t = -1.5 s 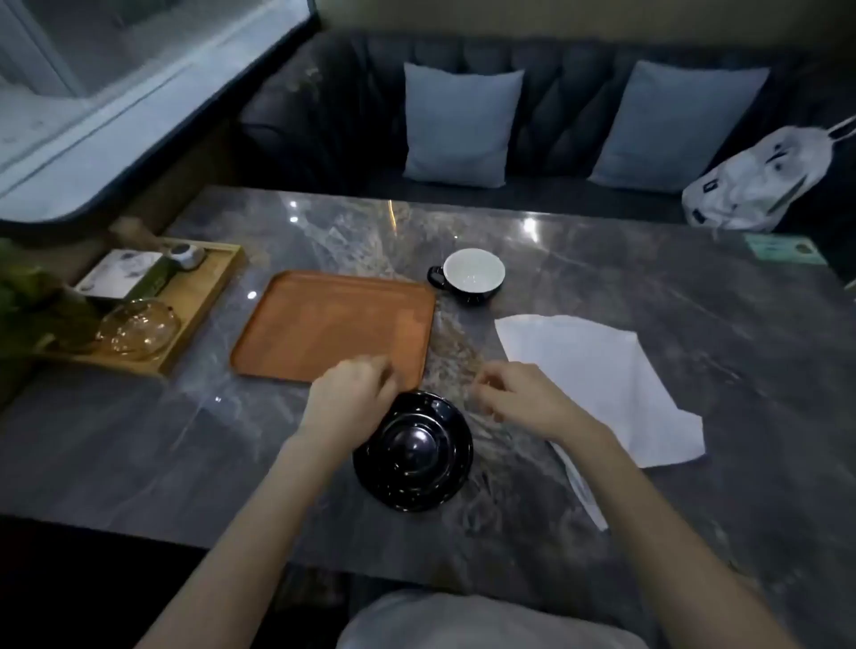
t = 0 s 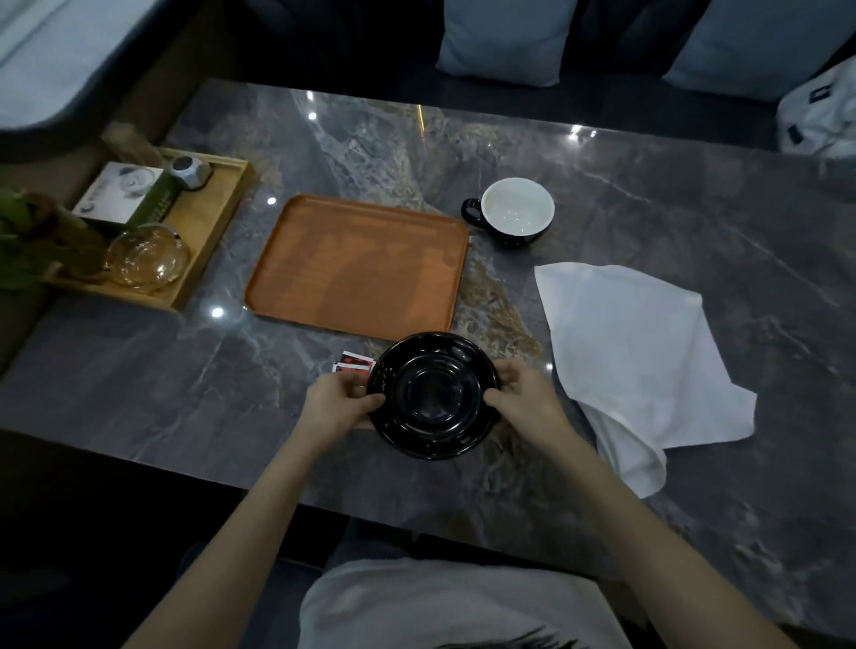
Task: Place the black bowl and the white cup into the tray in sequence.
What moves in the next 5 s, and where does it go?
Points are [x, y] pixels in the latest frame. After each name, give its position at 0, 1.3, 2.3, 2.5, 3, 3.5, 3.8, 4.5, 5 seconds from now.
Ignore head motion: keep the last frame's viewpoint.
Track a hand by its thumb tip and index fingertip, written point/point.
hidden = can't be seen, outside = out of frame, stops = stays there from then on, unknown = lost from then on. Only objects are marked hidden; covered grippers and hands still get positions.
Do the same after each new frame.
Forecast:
black shallow bowl (saucer): [433, 395] [308, 252] stops
black cup with white interior: [515, 213] [515, 213] [515, 213] [515, 213] [515, 213] [516, 212] [519, 207] [398, 176] [315, 220]
left hand: [376, 402]/[376, 390] [269, 246]/[265, 241] [291, 210]/[287, 222] [359, 201]/[356, 216] [465, 212]/[466, 181] [468, 208]/[468, 205] [467, 203]/[465, 204] [341, 189]/[341, 175] [261, 236]/[262, 224]
right hand: [485, 397]/[481, 370] [347, 256]/[357, 236] [363, 267]/[362, 275] [417, 243]/[412, 250] [547, 200]/[568, 182] [538, 221]/[541, 213] [545, 216]/[541, 205] [430, 168]/[435, 155] [343, 211]/[337, 201]

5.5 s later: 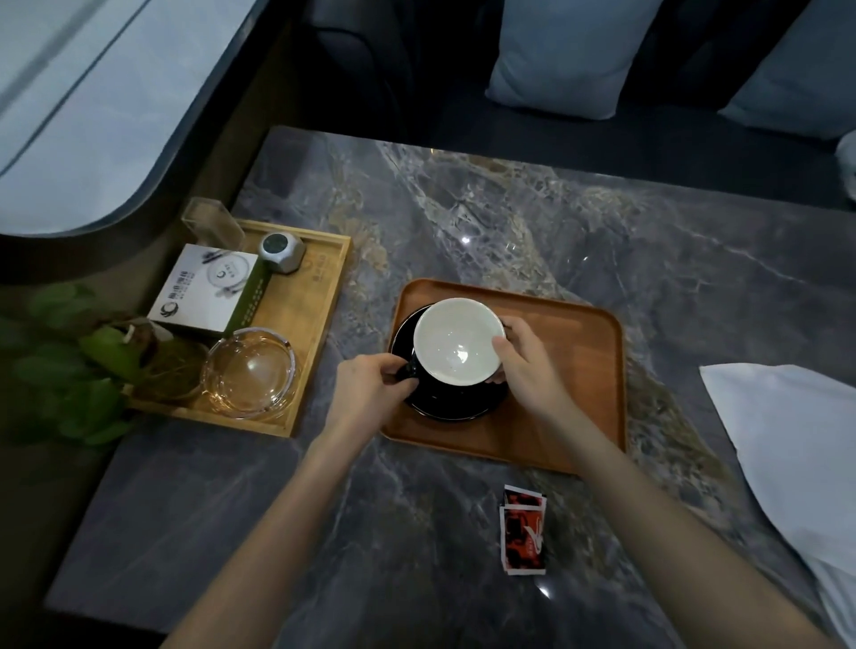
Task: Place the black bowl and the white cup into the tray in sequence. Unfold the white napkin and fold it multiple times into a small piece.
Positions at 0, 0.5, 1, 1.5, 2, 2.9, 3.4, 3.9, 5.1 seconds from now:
white cloth napkin: [802, 462] [802, 462] [802, 462] [802, 462] [820, 473] [848, 519] [800, 438] [817, 451] [698, 395]
left hand: [414, 379]/[406, 359] [408, 382]/[401, 366] [423, 369]/[409, 352] [628, 399]/[610, 392] [801, 552]/[788, 512] outside outside outside/[853, 503] [704, 307]/[671, 284]
right hand: [495, 334]/[486, 320] [488, 340]/[483, 326] [501, 369]/[492, 361] [679, 407]/[665, 407] [818, 569]/[814, 523] outside outside outside outside

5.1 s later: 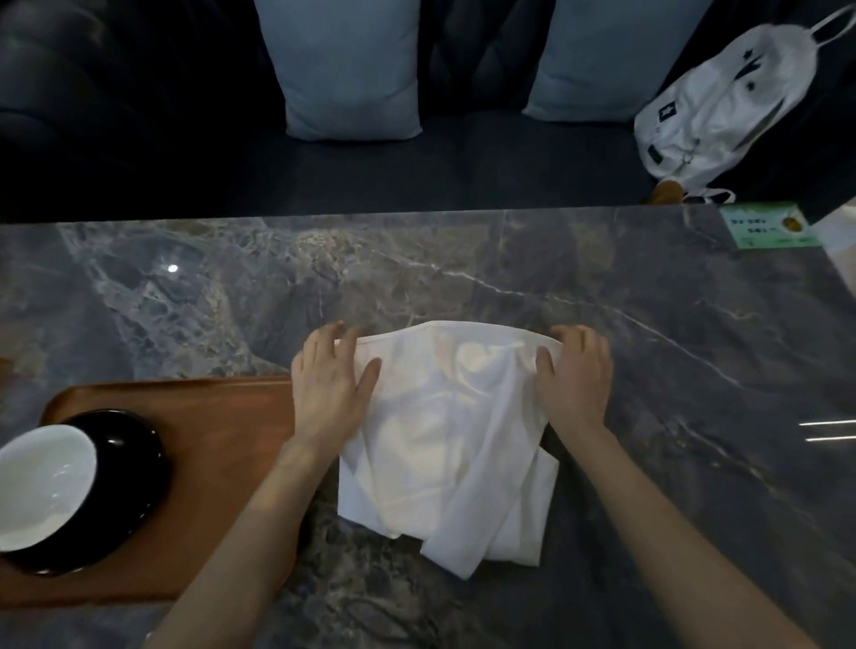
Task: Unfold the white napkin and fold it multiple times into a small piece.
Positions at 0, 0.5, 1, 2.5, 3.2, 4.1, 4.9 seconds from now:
white cloth napkin: [448, 435] [441, 445] [445, 462] [439, 505] [436, 585] [478, 564] [490, 537]
left hand: [374, 358]/[353, 335] [412, 518]/[362, 513] [367, 519]/[367, 531] [319, 611]/[324, 617] outside outside/[401, 586] [449, 578]/[421, 501]
right hand: [547, 346]/[553, 332] [486, 480]/[512, 538] [505, 516]/[508, 530] [551, 594]/[549, 567] [653, 642]/[660, 644] outside/[547, 588] [528, 549]/[551, 480]

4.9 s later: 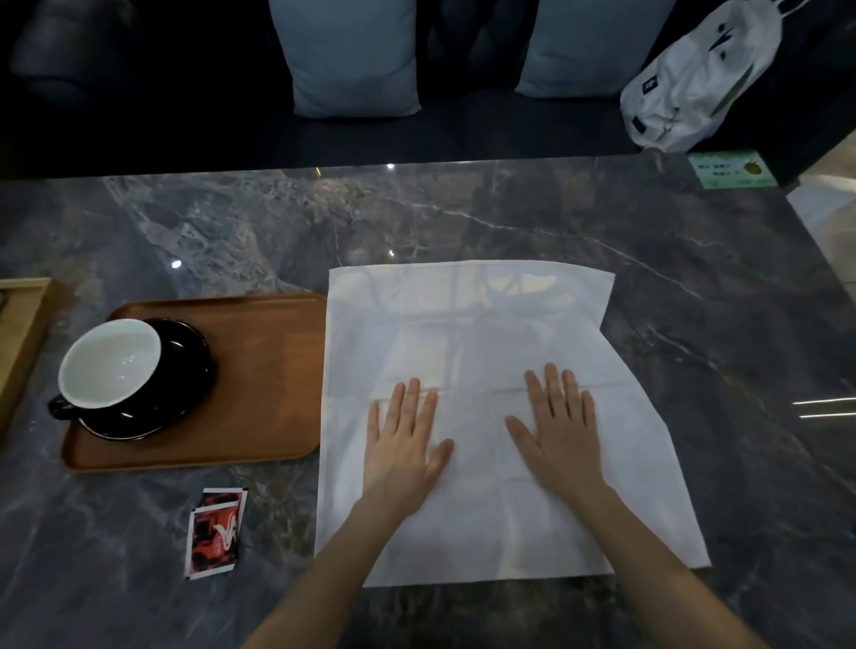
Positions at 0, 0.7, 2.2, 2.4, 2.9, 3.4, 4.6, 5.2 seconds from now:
white cloth napkin: [484, 408] [481, 397] [483, 395] [487, 392] [487, 392] [488, 384] [493, 455] [496, 468]
left hand: [450, 436]/[426, 385] [513, 426]/[508, 389] [579, 421]/[571, 389] [566, 380]/[561, 371] [446, 280]/[439, 256] [433, 269]/[427, 256] [403, 426]/[408, 426] [401, 544]/[420, 525]
right hand: [515, 414]/[535, 370] [587, 337]/[581, 329] [586, 368]/[590, 340] [587, 345]/[584, 338] [519, 270]/[517, 245] [529, 263]/[524, 250] [639, 399]/[616, 382] [663, 521]/[653, 496]

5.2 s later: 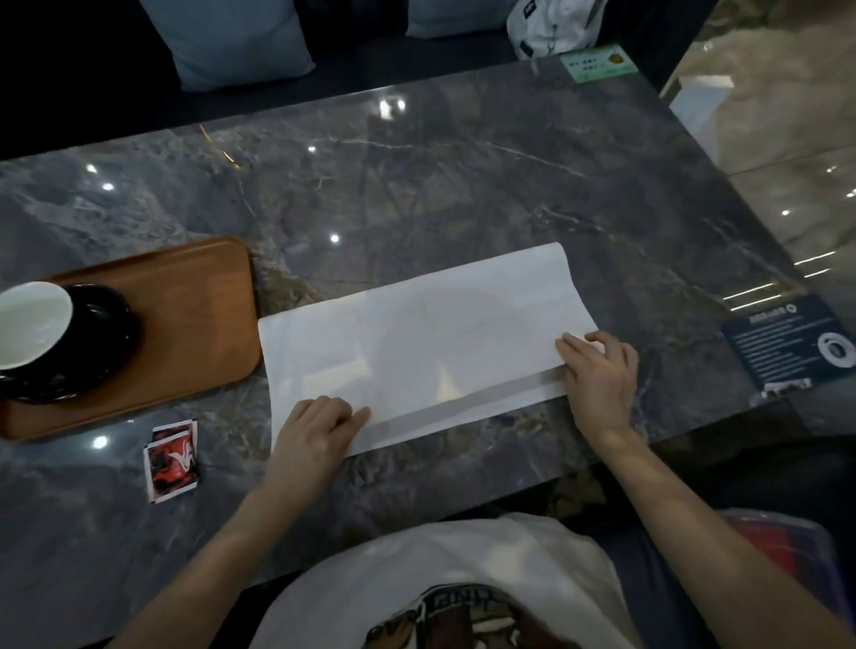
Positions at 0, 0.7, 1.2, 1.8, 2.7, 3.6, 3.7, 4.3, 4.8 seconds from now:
left hand: [349, 422]/[363, 404] [337, 458]/[354, 429] [338, 459]/[363, 432] [344, 458]/[346, 441] [379, 330]/[366, 297] [419, 350]/[407, 312] [433, 353]/[419, 316] [441, 356]/[427, 318] [441, 356]/[427, 320]
right hand: [574, 358]/[565, 342] [587, 384]/[577, 365] [595, 383]/[583, 365] [539, 376]/[532, 361] [438, 313]/[444, 277] [557, 307]/[588, 287] [557, 309]/[587, 292] [557, 310]/[568, 308] [521, 284]/[516, 274]

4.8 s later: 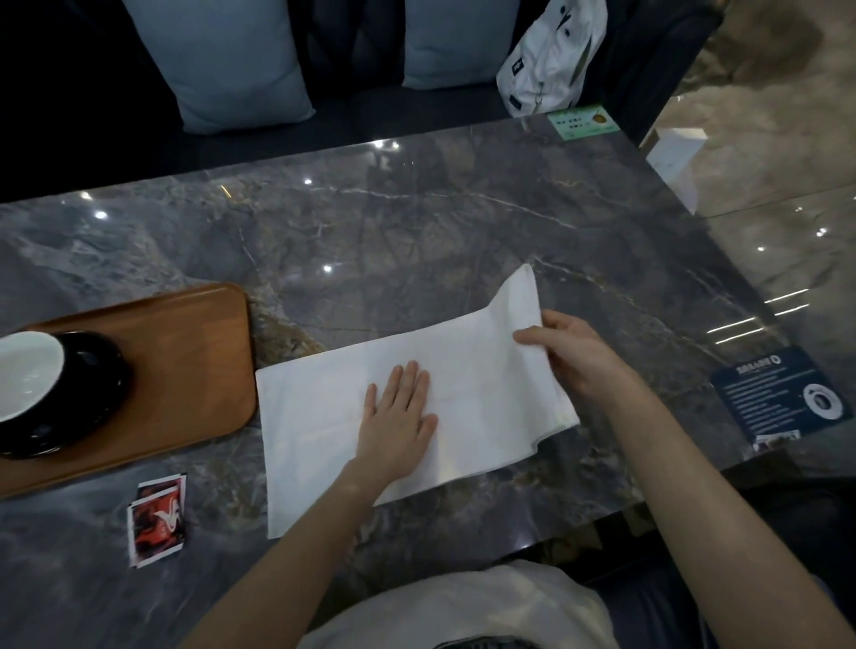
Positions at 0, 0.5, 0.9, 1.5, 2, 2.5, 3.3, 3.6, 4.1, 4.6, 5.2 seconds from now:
white cloth napkin: [415, 401] [371, 412] [363, 426] [352, 424] [349, 424] [350, 427] [352, 424] [352, 424] [354, 428] [354, 430] [351, 449]
left hand: [434, 405]/[421, 367] [402, 415]/[387, 370] [324, 453]/[333, 394] [267, 469]/[265, 465] [270, 486]/[259, 468] [318, 425]/[295, 397] [324, 424]/[298, 394] [322, 426]/[307, 406] [295, 368]/[305, 345] [297, 366]/[305, 358] [269, 434]/[274, 417]
right hand: [514, 337]/[508, 325] [363, 377]/[358, 344] [305, 346]/[299, 319] [274, 364]/[281, 368] [283, 367]/[283, 356] [341, 400]/[355, 360] [408, 443]/[422, 407] [430, 420]/[423, 405] [398, 347]/[387, 320] [395, 340]/[387, 343] [417, 384]/[407, 382]

